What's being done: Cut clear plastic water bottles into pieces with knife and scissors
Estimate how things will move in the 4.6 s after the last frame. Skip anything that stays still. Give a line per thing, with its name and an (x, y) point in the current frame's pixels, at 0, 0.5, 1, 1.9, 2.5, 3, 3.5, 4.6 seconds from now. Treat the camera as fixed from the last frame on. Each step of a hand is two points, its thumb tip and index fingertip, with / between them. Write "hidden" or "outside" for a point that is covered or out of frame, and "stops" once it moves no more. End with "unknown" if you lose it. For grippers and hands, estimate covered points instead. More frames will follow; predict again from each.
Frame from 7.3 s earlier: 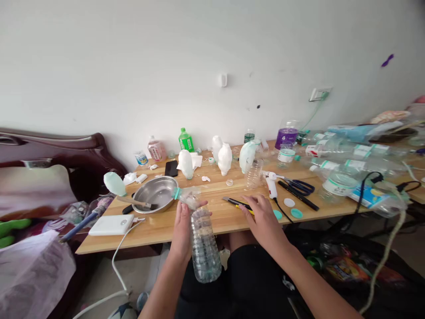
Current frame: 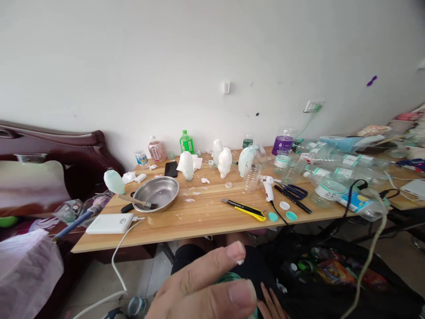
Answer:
cut clear bottle top with green neck ring: hidden (197, 207) (194, 212) (199, 212) (193, 215) (187, 219) (216, 273) (215, 283)
white paper tissue: (197, 161) (197, 161) (195, 159) (188, 132) (186, 114) (166, 171) outside (227, 286)

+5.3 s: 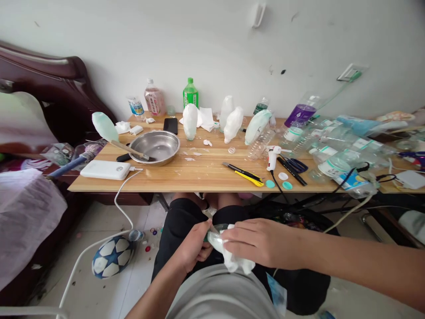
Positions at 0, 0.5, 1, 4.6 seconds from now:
white paper tissue: (235, 255) (224, 245) (224, 239) (199, 93)
right hand: (236, 247)/(226, 245) (245, 249)/(225, 243) (233, 246)/(221, 242) (199, 92)/(201, 90)

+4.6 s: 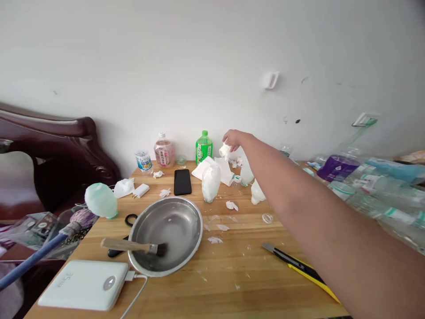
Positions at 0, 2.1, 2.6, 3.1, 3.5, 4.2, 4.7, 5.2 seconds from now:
cut clear bottle top with green neck ring: hidden hidden (270, 296) (261, 275) (261, 278) outside outside outside
ribbed clear bottle section: (332, 223) (332, 223) (332, 223) (330, 217) (381, 228) outside outside outside
white paper tissue: (226, 151) (232, 166) stops

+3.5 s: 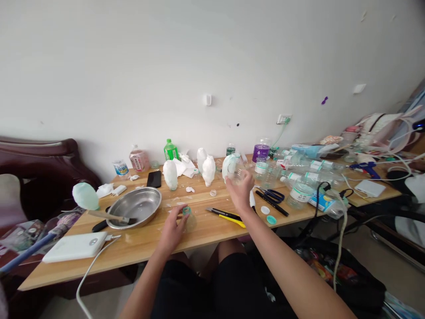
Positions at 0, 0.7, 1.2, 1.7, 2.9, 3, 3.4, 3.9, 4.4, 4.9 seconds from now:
cut clear bottle top with green neck ring: (188, 218) (187, 242) (186, 245) (183, 247) (188, 251) (189, 251) (192, 252) (194, 257) (191, 260) (192, 263)
ribbed clear bottle section: (238, 176) (217, 254) (216, 262) (214, 261) (218, 264) (219, 265) (222, 263) (221, 264) (220, 271) (224, 271)
left hand: (187, 214)/(186, 206) (183, 247)/(178, 231) (180, 240)/(176, 230) (178, 240)/(174, 232) (183, 243)/(180, 239) (183, 243)/(181, 239) (187, 245)/(184, 242) (188, 251)/(183, 248) (187, 259)/(179, 247) (203, 270)/(194, 251)
right hand: (227, 180)/(240, 172) (215, 271)/(213, 233) (217, 278)/(212, 239) (216, 278)/(211, 239) (221, 279)/(213, 243) (222, 279)/(215, 243) (226, 279)/(217, 243) (222, 282)/(217, 245) (223, 285)/(216, 249) (227, 279)/(216, 258)

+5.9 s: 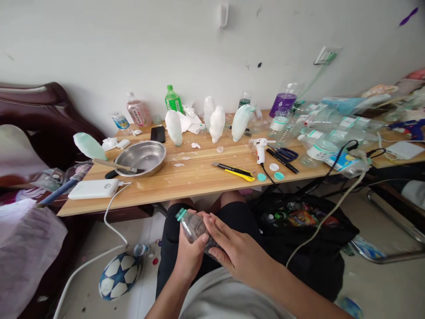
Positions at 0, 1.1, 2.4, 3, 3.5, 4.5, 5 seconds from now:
cut clear bottle top with green neck ring: (189, 222) hidden (234, 157) stops
ribbed clear bottle section: (212, 241) (205, 242) hidden (183, 165) stops
yellow and black utility knife: (235, 172) (235, 172) (235, 172) (235, 172) (235, 172) (241, 224) (237, 232)
white-capped bottle with blue label: hidden hidden hidden hidden (235, 232) (208, 235) (206, 237)
left hand: (205, 236)/(194, 215) (217, 254)/(203, 223) unknown
right hand: (214, 252)/(205, 220) (230, 155)/(236, 156) unknown

